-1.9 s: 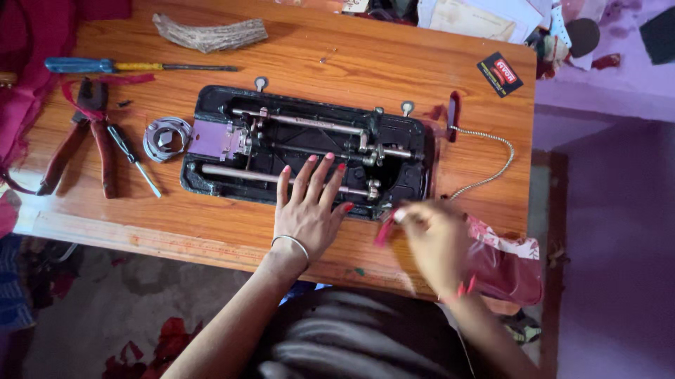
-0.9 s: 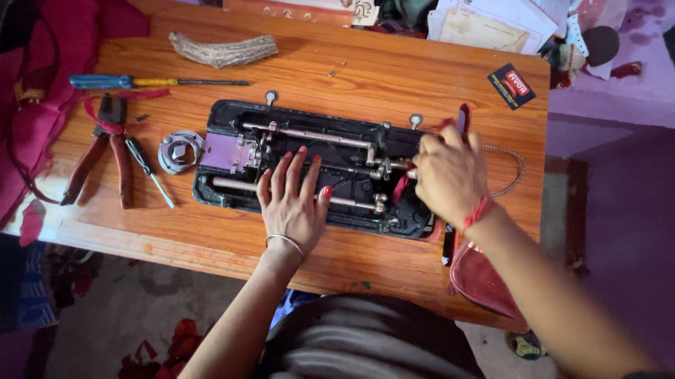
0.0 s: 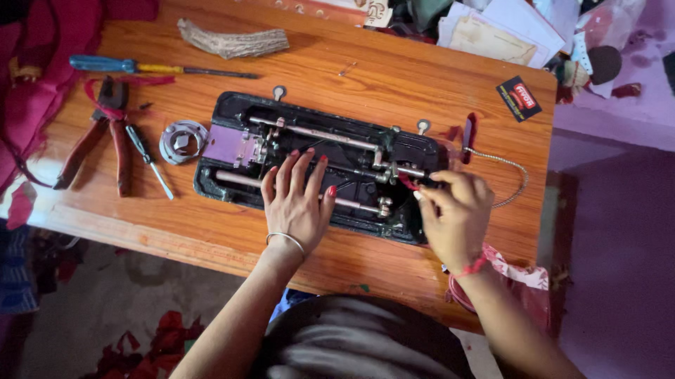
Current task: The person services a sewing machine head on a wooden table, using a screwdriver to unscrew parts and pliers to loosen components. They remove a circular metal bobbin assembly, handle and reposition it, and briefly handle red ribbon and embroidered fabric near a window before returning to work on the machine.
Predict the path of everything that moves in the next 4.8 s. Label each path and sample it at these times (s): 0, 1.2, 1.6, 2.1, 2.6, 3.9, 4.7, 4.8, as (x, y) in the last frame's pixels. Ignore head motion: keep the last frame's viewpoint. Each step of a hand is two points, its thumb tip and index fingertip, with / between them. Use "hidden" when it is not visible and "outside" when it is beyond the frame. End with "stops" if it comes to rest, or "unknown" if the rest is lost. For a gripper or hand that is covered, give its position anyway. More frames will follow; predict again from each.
small red cloth scrap: (408, 182) (348, 171) (356, 162) (365, 152) (297, 157) (310, 161) (314, 144) (318, 145)
left hand: (331, 189)/(322, 159) (318, 183)/(302, 148) (288, 170)/(254, 144) (288, 172)/(256, 145) (275, 177)/(237, 148) (276, 174)/(242, 152) stops
right hand: (420, 194)/(424, 192) (366, 167)/(351, 165) (373, 164)/(372, 164) (378, 149)/(367, 149) (295, 157)/(299, 151) (313, 148)/(307, 159) (315, 144)/(314, 149) (314, 144)/(313, 137)

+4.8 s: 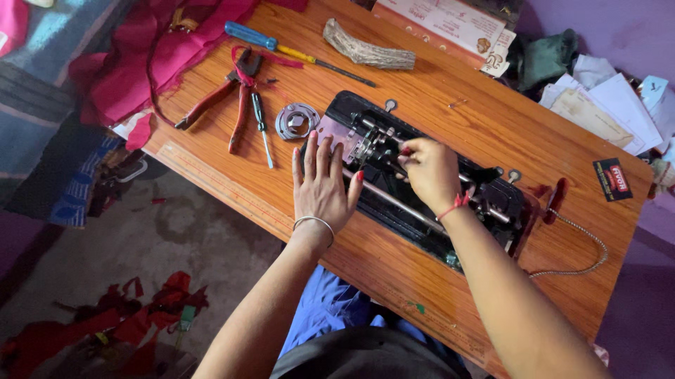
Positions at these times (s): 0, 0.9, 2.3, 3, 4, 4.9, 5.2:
small red cloth scrap: (402, 158) (369, 146) hidden (362, 146) (351, 145) hidden hidden
left hand: (362, 174)/(337, 143) (363, 176)/(337, 143) (368, 187)/(363, 154) (363, 154)/(362, 146) (349, 146)/(350, 145) (376, 139)/(367, 134) (373, 137)/(362, 139)
right hand: (399, 156)/(399, 150) (372, 145)/(376, 149) (379, 181)/(387, 179) (418, 187)/(424, 168) stops

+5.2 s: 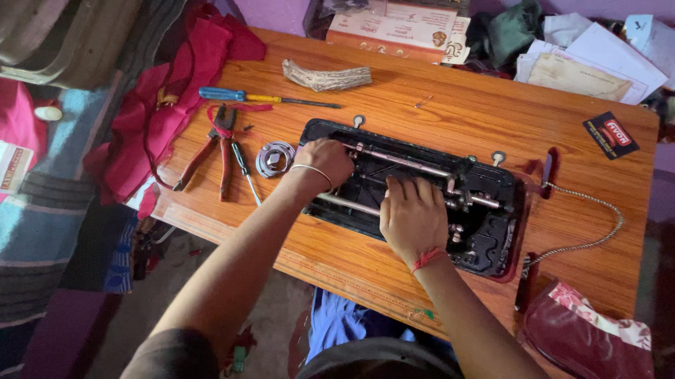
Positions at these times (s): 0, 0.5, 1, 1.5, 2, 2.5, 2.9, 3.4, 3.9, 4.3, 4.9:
small red cloth scrap: hidden (324, 167) (336, 166) hidden hidden hidden hidden (236, 212) (209, 195) (172, 179) (173, 179)
left hand: (343, 160)/(336, 164) (324, 154)/(326, 155) (334, 161)/(336, 153) (327, 173)/(320, 177) (339, 164)/(340, 156) (335, 165)/(328, 168) (257, 165)/(263, 158) (226, 213)/(229, 202) (194, 187)/(193, 179) (192, 192)/(174, 170) (205, 194)/(188, 172)
right hand: (389, 195)/(393, 177) (389, 198)/(392, 179) (389, 196)/(390, 180) (389, 198)/(390, 181) (393, 195)/(393, 180) (390, 195)/(391, 177) (389, 192)/(390, 177) (335, 171)/(341, 154) (306, 176)/(313, 175) (255, 182)/(261, 152) (274, 119)/(303, 110)

